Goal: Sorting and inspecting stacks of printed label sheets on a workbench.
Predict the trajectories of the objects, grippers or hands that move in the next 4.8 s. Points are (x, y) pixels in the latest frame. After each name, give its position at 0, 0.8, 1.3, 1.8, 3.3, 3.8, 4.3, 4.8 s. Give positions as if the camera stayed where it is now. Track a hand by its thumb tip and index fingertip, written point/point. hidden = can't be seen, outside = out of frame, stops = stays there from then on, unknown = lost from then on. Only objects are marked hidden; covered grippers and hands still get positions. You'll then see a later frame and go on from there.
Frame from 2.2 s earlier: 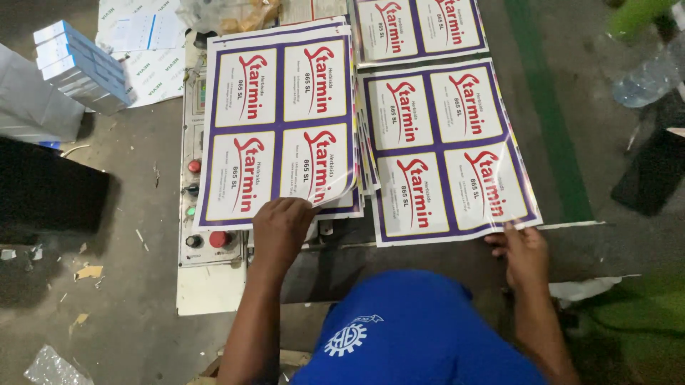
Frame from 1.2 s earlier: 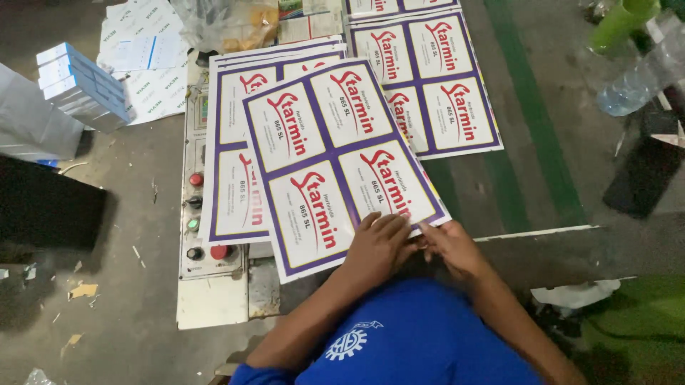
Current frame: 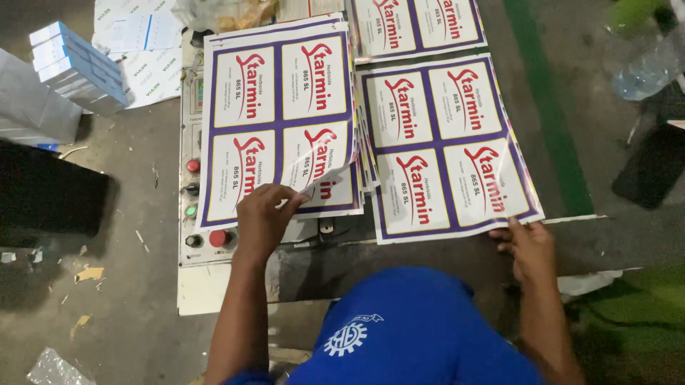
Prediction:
purple Starmin label sheet: (444, 148) (415, 35) (415, 35) (415, 35) (415, 35) hidden hidden hidden
purple Starmin label sheet: (278, 128) (314, 137) (378, 151) (454, 154) (407, 30) stops
purple Starmin label sheet: hidden (231, 173) (231, 173) (276, 119) (351, 151) (455, 153) (440, 143) (419, 37)
purple Starmin label sheet: hidden hidden hidden hidden (235, 163) (292, 131) stops
left hand: (304, 197)/(292, 198) (388, 212)/(388, 203) (374, 225)/(371, 207) (310, 216)/(311, 205) (401, 232)/(397, 214) (320, 204)/(299, 189) (323, 209)/(320, 197) (312, 202)/(310, 190)
right hand: (513, 219)/(508, 213) (447, 211)/(441, 199) (465, 212)/(461, 208) (533, 228)/(529, 225) (439, 212)/(434, 206) (524, 220)/(524, 217) (506, 215)/(504, 213) (494, 205)/(491, 198)

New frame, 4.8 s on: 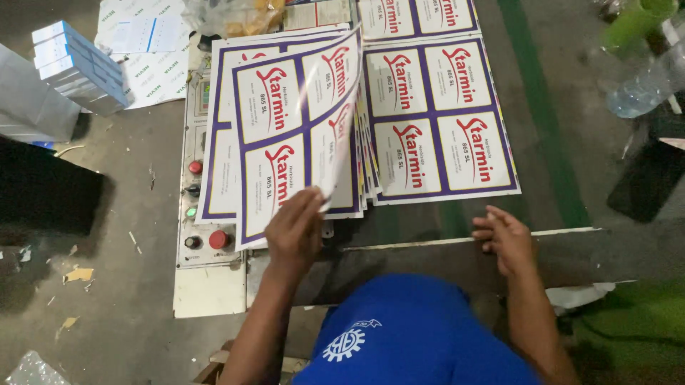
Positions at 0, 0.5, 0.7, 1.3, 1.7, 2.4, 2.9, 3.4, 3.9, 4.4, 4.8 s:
purple Starmin label sheet: (300, 134) (377, 153) (402, 158) (474, 169) (469, 159) outside stops
purple Starmin label sheet: (223, 144) (223, 144) (223, 144) (285, 120) (288, 124) (282, 110) (363, 138) (457, 170) (455, 163) outside outside
purple Starmin label sheet: hidden hidden hidden hidden hidden (317, 165) (317, 165) (297, 126) (294, 122) (278, 131) (342, 165)
left hand: (318, 207)/(317, 195) (411, 247)/(409, 226) (369, 221)/(365, 206) (318, 206)/(316, 200) (311, 193)/(297, 196) (254, 160)/(258, 165) (415, 234)/(416, 218) (330, 233)/(324, 202) (304, 191)/(299, 192) (304, 197)/(302, 192) (411, 237)/(411, 221)
right hand: (494, 216)/(491, 209) (437, 224)/(431, 219) (470, 222)/(466, 218) (521, 247)/(519, 240) (498, 233)/(496, 227) (494, 222)/(491, 212) (427, 223)/(415, 216) (521, 234)/(519, 231) (510, 233)/(507, 228) (504, 205)/(496, 202) (431, 219)/(421, 213)

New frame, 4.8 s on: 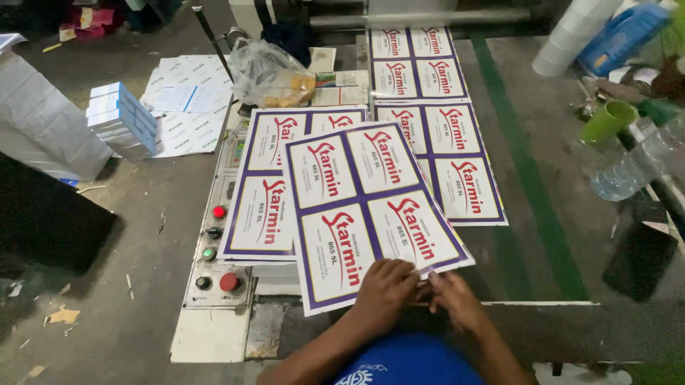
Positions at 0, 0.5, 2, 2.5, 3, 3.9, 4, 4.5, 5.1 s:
purple Starmin label sheet: (366, 209) (450, 204) (428, 114) (428, 114) (428, 114) (428, 114) (428, 114) (428, 114) hidden
purple Starmin label sheet: (268, 182) (340, 207) (316, 188) (382, 200) (450, 229) (436, 189) stops
purple Starmin label sheet: hidden (264, 191) (264, 191) (264, 191) (316, 175) (319, 177) (319, 176) (362, 211) (330, 202)
left hand: (414, 290)/(415, 274) (361, 262)/(343, 239) (328, 254)/(332, 242) (396, 293)/(394, 269) (333, 267)/(328, 245) (313, 243)/(312, 238) (304, 231)/(301, 229) (405, 290)/(392, 291) (281, 219)/(274, 232)
right hand: (432, 280)/(422, 274) (505, 279)/(502, 274) (478, 256)/(470, 255) (437, 275)/(433, 275) (511, 312)/(508, 306) (488, 276)/(484, 270) (486, 284)/(484, 276) (413, 289)/(402, 283) (458, 277)/(454, 275)

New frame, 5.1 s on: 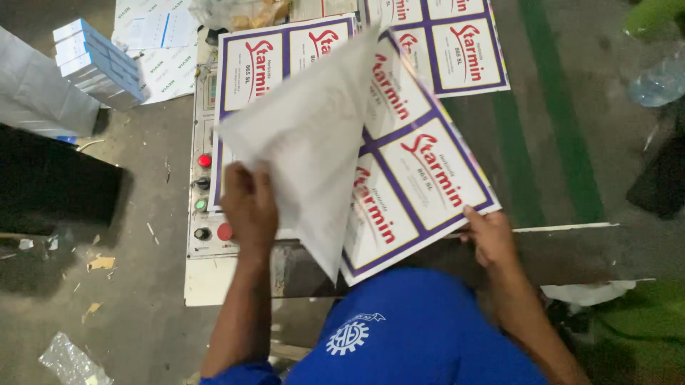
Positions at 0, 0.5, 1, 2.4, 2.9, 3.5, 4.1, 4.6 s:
purple Starmin label sheet: (305, 144) (121, 69) (280, 115) (458, 166) (443, 147) (423, 35) stops
purple Starmin label sheet: (405, 166) (455, 145) (441, 114) (412, 69) (412, 69) (412, 69) hidden hidden
purple Starmin label sheet: (268, 70) (268, 70) (268, 70) (282, 116) (281, 113) (312, 135) (413, 142) (457, 168)
purple Starmin label sheet: hidden hidden hidden hidden hidden (232, 116) (232, 116) (285, 116)
left hand: (260, 165)/(255, 180) (63, 123)/(56, 115) (313, 179)/(314, 168) (326, 207)/(324, 190) (316, 195)/(313, 191) (377, 222)/(374, 217) (346, 214)/(326, 186) (326, 214)/(324, 200)
right hand: (467, 209)/(464, 206) (529, 219)/(527, 213) (498, 177)/(495, 175) (546, 244)/(545, 238) (515, 221)/(514, 213) (447, 221)/(443, 208) (502, 225)/(498, 221) (544, 251)/(540, 249)

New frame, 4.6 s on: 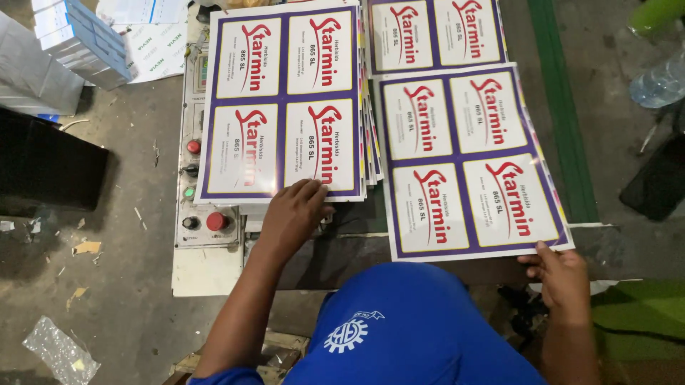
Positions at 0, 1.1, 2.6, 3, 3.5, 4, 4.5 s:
purple Starmin label sheet: (462, 160) outside outside outside hidden hidden hidden
purple Starmin label sheet: (284, 102) (334, 140) (448, 124) outside stops
purple Starmin label sheet: hidden (232, 103) (284, 97) (311, 128) (360, 140) (454, 145) (454, 151)
purple Starmin label sheet: hidden hidden hidden (217, 94) (217, 94) (277, 90) (275, 82)
left hand: (325, 204)/(323, 190) (418, 232)/(412, 221) (322, 189)/(319, 189) (371, 222)/(368, 216) (402, 226)/(397, 216) (336, 204)/(323, 178) (316, 179)/(312, 173)
right hand: (541, 243)/(537, 241) (431, 216)/(421, 217) (515, 208)/(512, 205) (472, 217)/(467, 206) (460, 216)/(455, 212) (530, 232)/(527, 225) (529, 242)/(526, 236)

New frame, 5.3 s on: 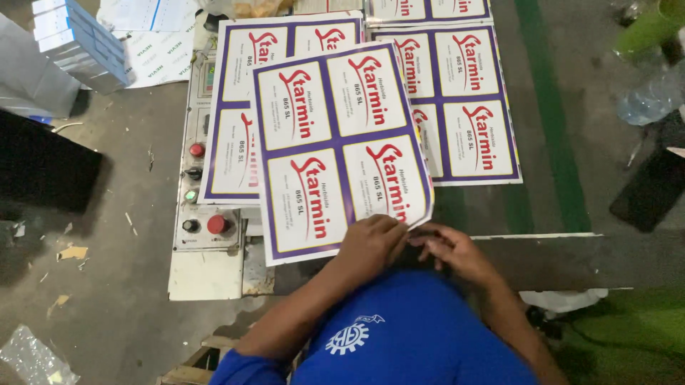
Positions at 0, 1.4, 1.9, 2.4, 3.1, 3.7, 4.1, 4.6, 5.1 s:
purple Starmin label sheet: (338, 147) (461, 160) (433, 26) (433, 26) (433, 26) (433, 26) (433, 26) (433, 26) hidden
purple Starmin label sheet: (236, 109) (286, 101) (287, 113) (334, 150) (447, 154) (463, 149) (446, 102) stops
purple Starmin label sheet: hidden hidden (326, 168) (244, 158) (282, 122) (292, 125) (294, 128) (354, 152) (440, 154)
left hand: (407, 239)/(404, 231) (313, 186)/(306, 187) (258, 172)/(256, 169) (414, 243)/(412, 227) (338, 229)/(319, 195) (323, 192)/(319, 190) (329, 207)/(329, 198) (414, 249)/(412, 229) (341, 216)/(325, 186)
right hand: (429, 243)/(418, 231) (522, 252)/(520, 245) (507, 211)/(502, 208) (421, 232)/(413, 229) (519, 239)/(517, 233) (514, 238)/(510, 234) (505, 218)/(504, 211) (431, 229)/(425, 223) (508, 236)/(505, 231)

